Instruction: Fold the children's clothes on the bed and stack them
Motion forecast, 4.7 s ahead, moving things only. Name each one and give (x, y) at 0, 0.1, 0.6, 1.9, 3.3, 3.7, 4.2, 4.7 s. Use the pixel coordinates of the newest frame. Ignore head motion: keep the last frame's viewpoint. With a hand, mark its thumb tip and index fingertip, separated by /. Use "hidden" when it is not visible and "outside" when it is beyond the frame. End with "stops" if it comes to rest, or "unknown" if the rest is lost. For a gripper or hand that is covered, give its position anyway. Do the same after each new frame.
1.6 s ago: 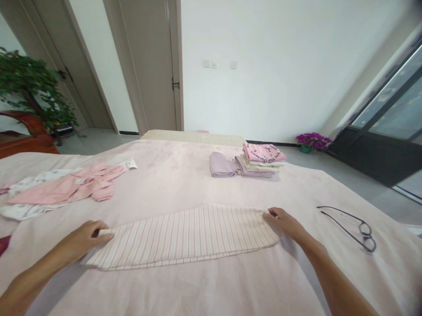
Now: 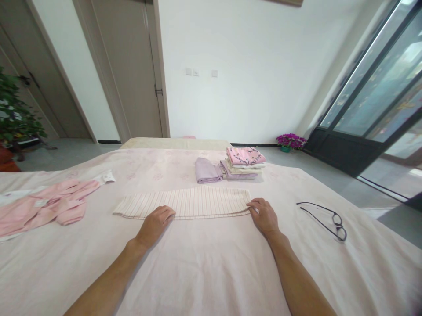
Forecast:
left hand: (174, 217)/(176, 217) (174, 216)/(175, 217) (171, 215)/(172, 218) (113, 203)/(118, 202) (143, 211)/(144, 215) (144, 208)/(142, 215) (162, 214)/(161, 220) (161, 212)/(163, 209)

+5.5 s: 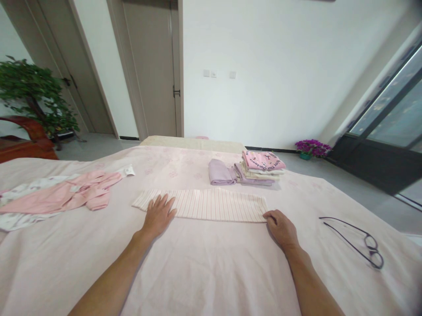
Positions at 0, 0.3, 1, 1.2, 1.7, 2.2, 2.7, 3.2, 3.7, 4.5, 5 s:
left hand: (174, 210)/(174, 199) (173, 210)/(173, 199) (172, 209)/(172, 199) (172, 209)/(172, 199) (171, 209)/(172, 199) (171, 209)/(172, 199) (169, 208)/(167, 198) (163, 205)/(161, 197) (149, 202)/(150, 195) (143, 201)/(136, 198) (144, 201)/(136, 200)

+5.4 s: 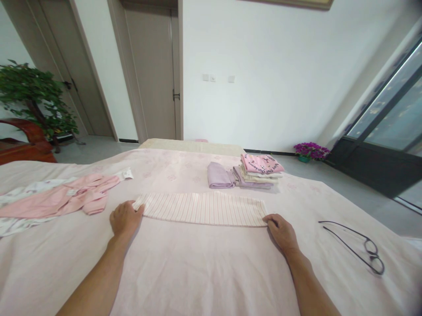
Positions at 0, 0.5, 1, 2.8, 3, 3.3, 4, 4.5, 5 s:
cream striped children's pants: (203, 208) (203, 208) (203, 208) (203, 208) (203, 208) (203, 208) (202, 208) (204, 208) (211, 209)
left hand: (142, 205)/(133, 202) (142, 205)/(135, 202) (142, 205)/(135, 201) (142, 205)/(138, 200) (142, 204)/(133, 199) (139, 205)/(130, 206) (137, 204)/(132, 204) (147, 201)/(142, 198) (178, 211)/(178, 207)
right hand: (270, 221)/(265, 221) (270, 221)/(265, 220) (271, 221)/(265, 220) (271, 221)/(265, 220) (271, 221)/(265, 220) (271, 221)/(265, 220) (270, 221)/(265, 220) (271, 221)/(266, 220) (245, 223)/(240, 221)

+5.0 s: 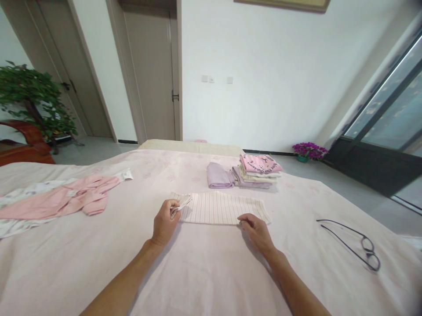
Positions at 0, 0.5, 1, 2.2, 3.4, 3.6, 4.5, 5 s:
cream striped children's pants: (211, 209) (218, 207) (220, 208) (231, 209) (224, 210) (216, 211) stops
left hand: (178, 211)/(178, 207) (202, 215)/(203, 214) (197, 218)/(203, 207) (203, 221)/(213, 216) (193, 203)/(194, 201) (185, 203)/(186, 196) (194, 212)/(190, 201) (186, 210)/(182, 210)
right hand: (244, 222)/(239, 220) (208, 204)/(204, 205) (228, 202)/(224, 192) (263, 210)/(259, 201) (256, 214)/(257, 203) (251, 214)/(251, 201) (234, 214)/(237, 201) (212, 222)/(212, 206)

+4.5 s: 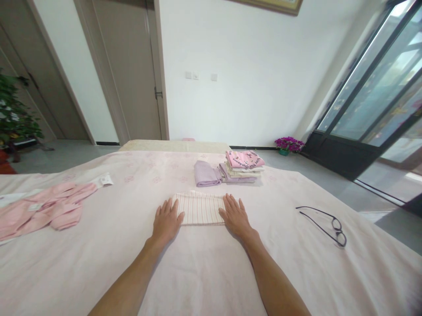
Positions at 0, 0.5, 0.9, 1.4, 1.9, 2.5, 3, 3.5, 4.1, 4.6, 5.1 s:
cream striped children's pants: (202, 210) (203, 207) (206, 206) (218, 206) (220, 205) (221, 203) (221, 204) (222, 206) (218, 205) (208, 157) (205, 167)
left hand: (181, 213)/(177, 202) (173, 211)/(168, 213) (177, 202)/(177, 206) (206, 198)/(204, 201) (215, 204)/(213, 205) (218, 205)/(218, 196) (222, 214)/(222, 202) (220, 226)/(223, 209) (184, 212)/(188, 203) (179, 211)/(184, 205) (179, 210)/(185, 206)
right hand: (222, 210)/(224, 198) (199, 221)/(199, 205) (196, 227)/(196, 208) (203, 225)/(201, 227) (225, 199)/(216, 197) (227, 203)/(223, 196) (229, 205)/(230, 197) (227, 205)/(236, 200) (228, 204)/(230, 194) (215, 159)/(216, 155) (213, 167)/(217, 160)

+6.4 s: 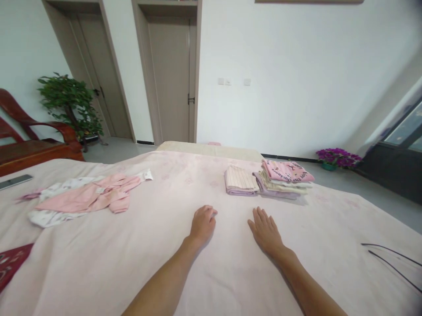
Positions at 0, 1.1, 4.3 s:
plain pink children's top: (92, 196) (92, 195) (257, 232)
left hand: (211, 219)/(218, 214) (88, 205)/(87, 207) (197, 227)/(195, 232)
right hand: (251, 224)/(254, 211) (252, 224)/(253, 213) (295, 220)/(293, 212)

